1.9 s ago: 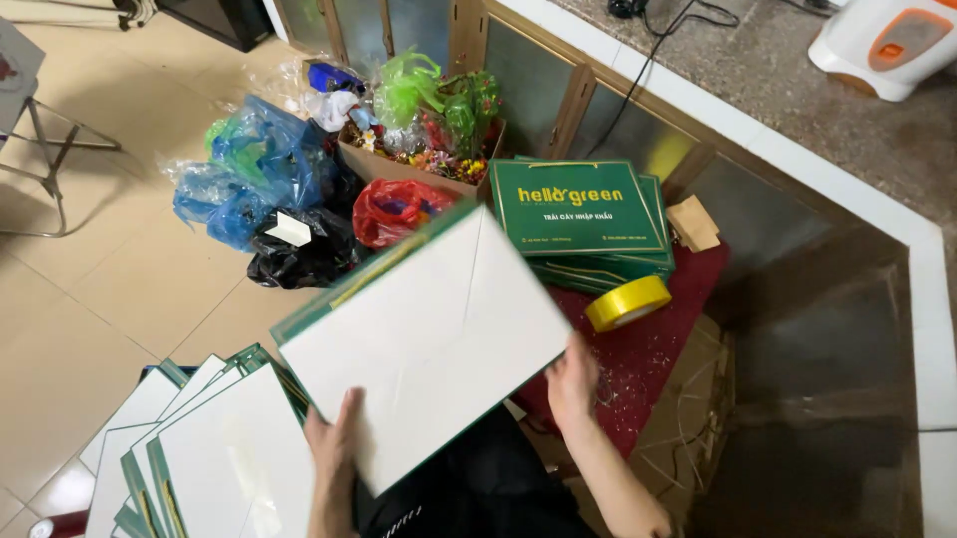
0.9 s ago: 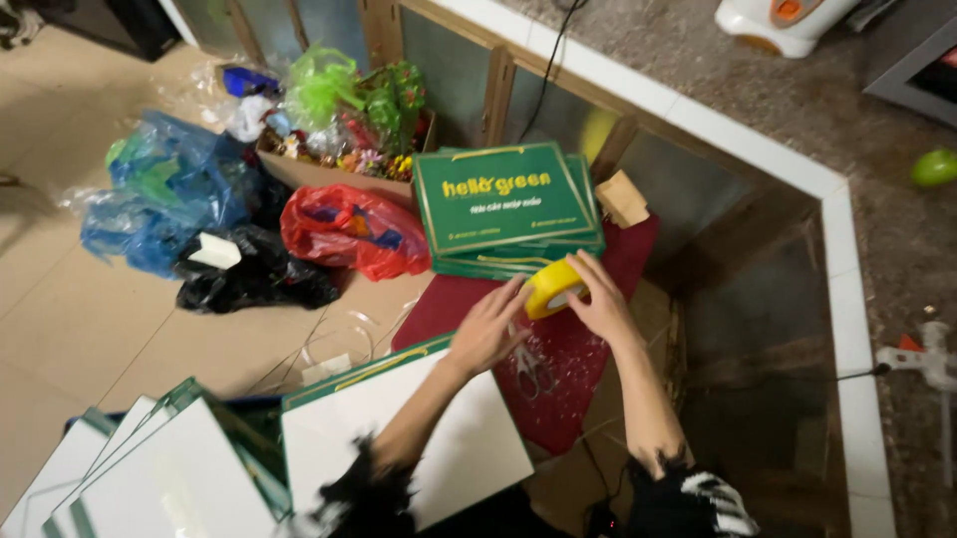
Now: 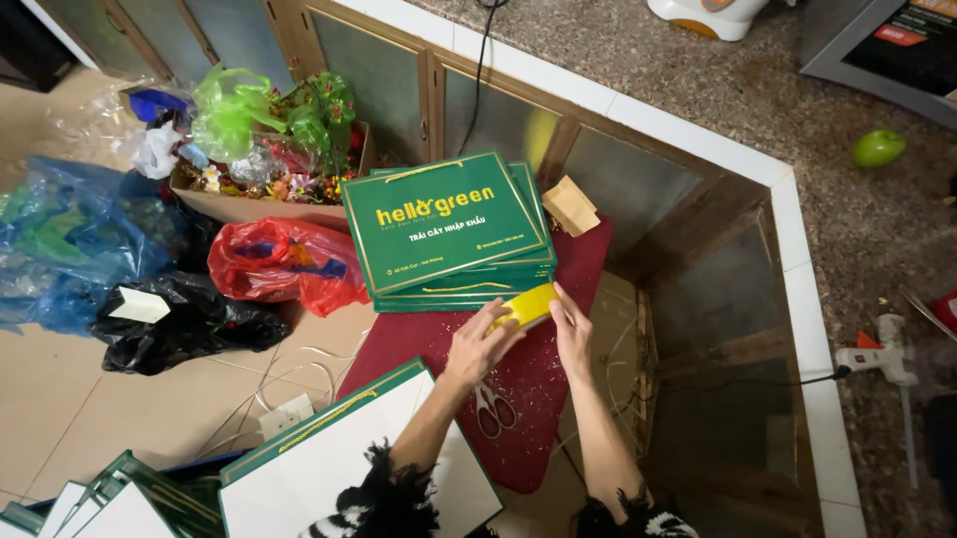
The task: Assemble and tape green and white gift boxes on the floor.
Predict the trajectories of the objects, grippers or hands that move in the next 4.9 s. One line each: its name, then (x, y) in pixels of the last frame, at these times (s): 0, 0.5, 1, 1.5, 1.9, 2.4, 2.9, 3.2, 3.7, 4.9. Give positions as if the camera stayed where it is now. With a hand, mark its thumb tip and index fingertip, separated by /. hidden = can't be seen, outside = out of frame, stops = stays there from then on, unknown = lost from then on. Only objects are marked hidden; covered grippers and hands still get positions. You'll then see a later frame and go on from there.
yellow tape roll: (531, 308) (528, 315) (525, 326) (527, 325) (528, 326) (525, 326) (525, 327) (526, 326) (524, 329) (571, 328)
left hand: (522, 332)/(516, 324) (512, 330)/(513, 323) (504, 325)/(516, 320) (507, 327)/(515, 324) (514, 336)/(520, 331) (514, 329)/(518, 323) (497, 327)/(507, 319) (526, 334)/(517, 320) (511, 317)/(493, 312) (329, 368)/(336, 376)
right hand: (551, 302)/(555, 284) (549, 305)/(554, 285) (557, 301)/(561, 283) (554, 302)/(559, 283) (556, 299)/(559, 281) (554, 301)/(558, 282) (553, 298)/(556, 279) (554, 297)/(560, 279) (549, 298)/(558, 281) (611, 292)/(604, 298)

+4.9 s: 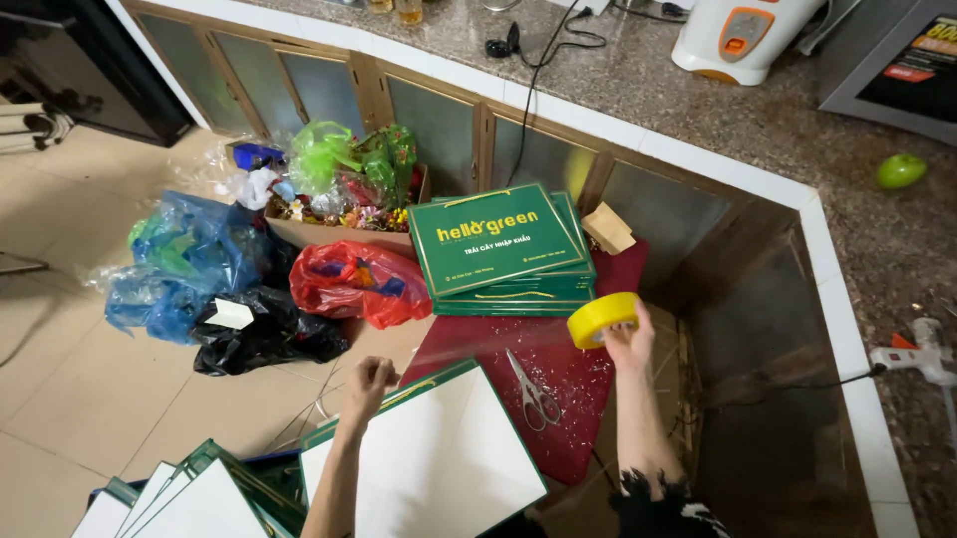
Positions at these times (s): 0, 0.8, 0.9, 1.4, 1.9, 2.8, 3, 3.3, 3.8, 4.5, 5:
yellow tape roll: (603, 320) (562, 335) stops
metal scissors: (532, 393) (532, 393) (532, 393) (532, 393) (543, 423) (528, 411) (530, 407) (527, 394) stops
left hand: (387, 361)/(391, 369) (401, 360)/(390, 346) (400, 361)/(390, 346) (401, 366)/(398, 352) (409, 373)/(409, 358) (364, 380)/(366, 369) (348, 380)/(353, 372) (366, 397)/(382, 382) (312, 466)/(299, 462) (350, 490)/(336, 480) (349, 498)/(339, 487)
right hand: (639, 300)/(634, 308) (582, 358)/(581, 354) (539, 389)/(547, 376) (545, 412)/(542, 389) (544, 446)/(547, 433) (515, 416)/(520, 422) (531, 432)/(539, 407) (447, 439)/(460, 382) (435, 444)/(430, 437) (463, 445)/(470, 442) (453, 448)/(465, 443)

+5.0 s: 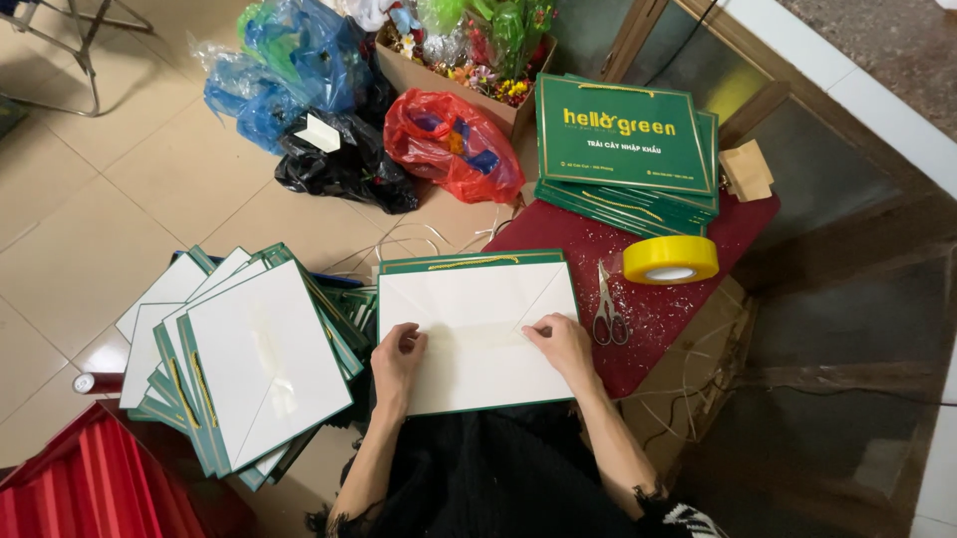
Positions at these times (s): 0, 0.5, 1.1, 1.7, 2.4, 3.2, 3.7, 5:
green and white paper gift bag: (478, 333) (477, 325) (463, 284) (371, 283) (259, 333) stops
green and white paper gift bag: (622, 134) (622, 134) (622, 134) (622, 134) (622, 134) (628, 134) (457, 213) (474, 344)
left hand: (425, 339)/(419, 326) (429, 326)/(383, 315) (419, 298)/(380, 300) (336, 324)/(330, 340) (322, 378)/(316, 395) (461, 309)/(453, 310) (326, 278)/(358, 267) (604, 262)/(596, 250)
right hand: (523, 332)/(533, 332) (483, 343)/(483, 318) (513, 288)/(526, 260) (470, 313)/(463, 305) (511, 273)/(504, 266) (565, 176)/(569, 178) (566, 282)/(568, 292) (596, 351)/(600, 328)

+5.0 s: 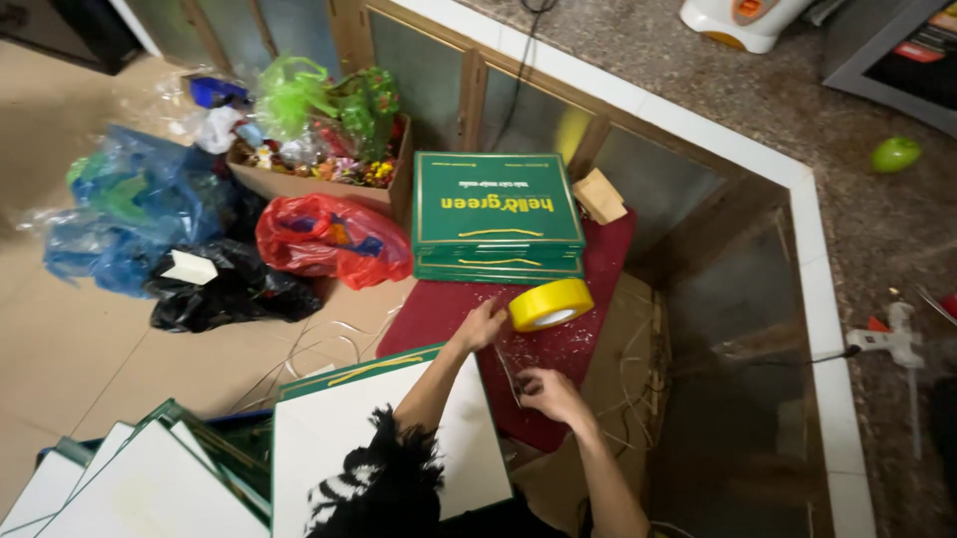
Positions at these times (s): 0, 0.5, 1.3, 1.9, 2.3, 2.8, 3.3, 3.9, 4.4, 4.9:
yellow tape roll: (550, 305) (551, 298) (578, 297) (562, 308) (551, 308) stops
metal scissors: (513, 378) (562, 362) (574, 334) (580, 359) (556, 402) (521, 376) (513, 369) stops
left hand: (506, 312)/(497, 301) (512, 323)/(505, 329) (443, 323)/(429, 333) (407, 355)/(397, 360) (410, 359)/(400, 364) (384, 357)/(381, 363) (341, 347)/(349, 337) (346, 393)/(328, 347) (289, 441)/(284, 433) (316, 443)/(294, 433)
right hand: (521, 402)/(520, 377) (566, 387)/(566, 365) (572, 341)/(573, 329) (573, 362)/(574, 355) (567, 408)/(541, 417) (509, 386)/(511, 383) (519, 388)/(522, 382) (410, 402)/(403, 379) (452, 409)/(448, 402) (453, 417)/(454, 411)

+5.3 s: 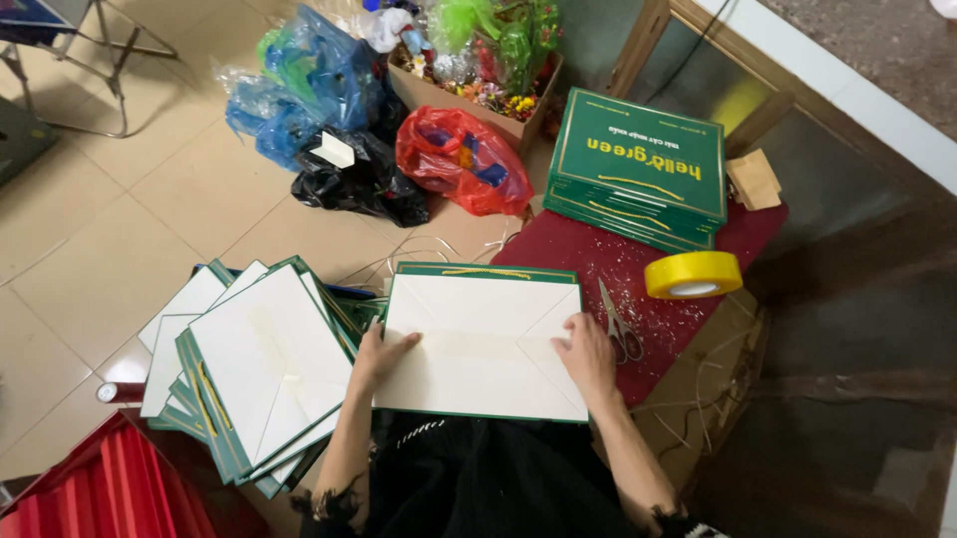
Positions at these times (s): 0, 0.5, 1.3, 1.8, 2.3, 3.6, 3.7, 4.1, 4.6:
green and white paper gift bag: (481, 342) (460, 293) (275, 351) (281, 337) stops
green and white paper gift bag: (640, 154) (640, 154) (640, 154) (640, 154) (641, 158) (473, 354) (473, 352) (498, 332) (498, 332)
left hand: (428, 340)/(391, 325) (403, 311)/(386, 315) (299, 383)/(294, 422) (360, 337)/(347, 354) (457, 300)/(451, 300) (397, 351)/(365, 314) (399, 343)/(369, 305) (620, 306)/(642, 273) (647, 288)/(665, 276)
right hand: (554, 341)/(568, 325) (488, 300)/(498, 271) (510, 285)/(509, 267) (564, 212)/(572, 192) (542, 178)/(583, 163) (627, 363)/(621, 353) (627, 353)/(630, 342) (608, 348)/(619, 337) (603, 360)/(621, 335)

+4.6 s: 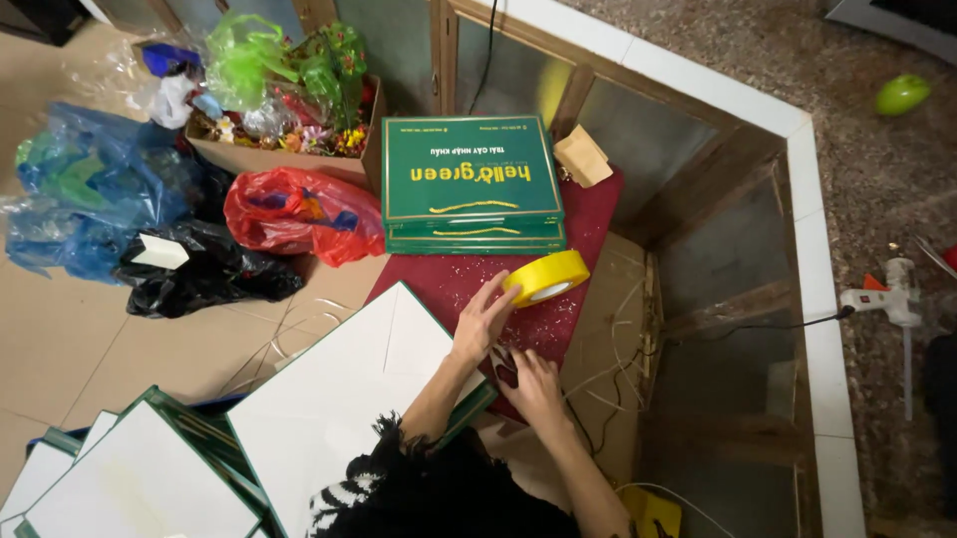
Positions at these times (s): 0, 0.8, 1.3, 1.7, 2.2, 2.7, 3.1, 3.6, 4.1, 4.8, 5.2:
metal scissors: (501, 362) (528, 362) (554, 307) (555, 308) (560, 355) (501, 349) (515, 332) (505, 336) stops
left hand: (510, 303)/(520, 289) (510, 294)/(516, 291) (491, 309)/(495, 303) (346, 392)/(358, 379) (338, 391)/(351, 377) (342, 394)/(352, 382) (305, 372)/(286, 370) (304, 382)/(278, 381) (302, 417)/(288, 423) (300, 423)/(254, 421) (297, 412)/(272, 422)
right hand: (501, 382)/(511, 350) (540, 396)/(540, 367) (541, 311)/(546, 308) (544, 308)/(551, 301) (558, 361)/(546, 363) (497, 354)/(499, 378) (523, 364)/(526, 339) (362, 404)/(345, 361) (411, 349)/(404, 334) (398, 345)/(404, 322) (315, 449)/(285, 424)

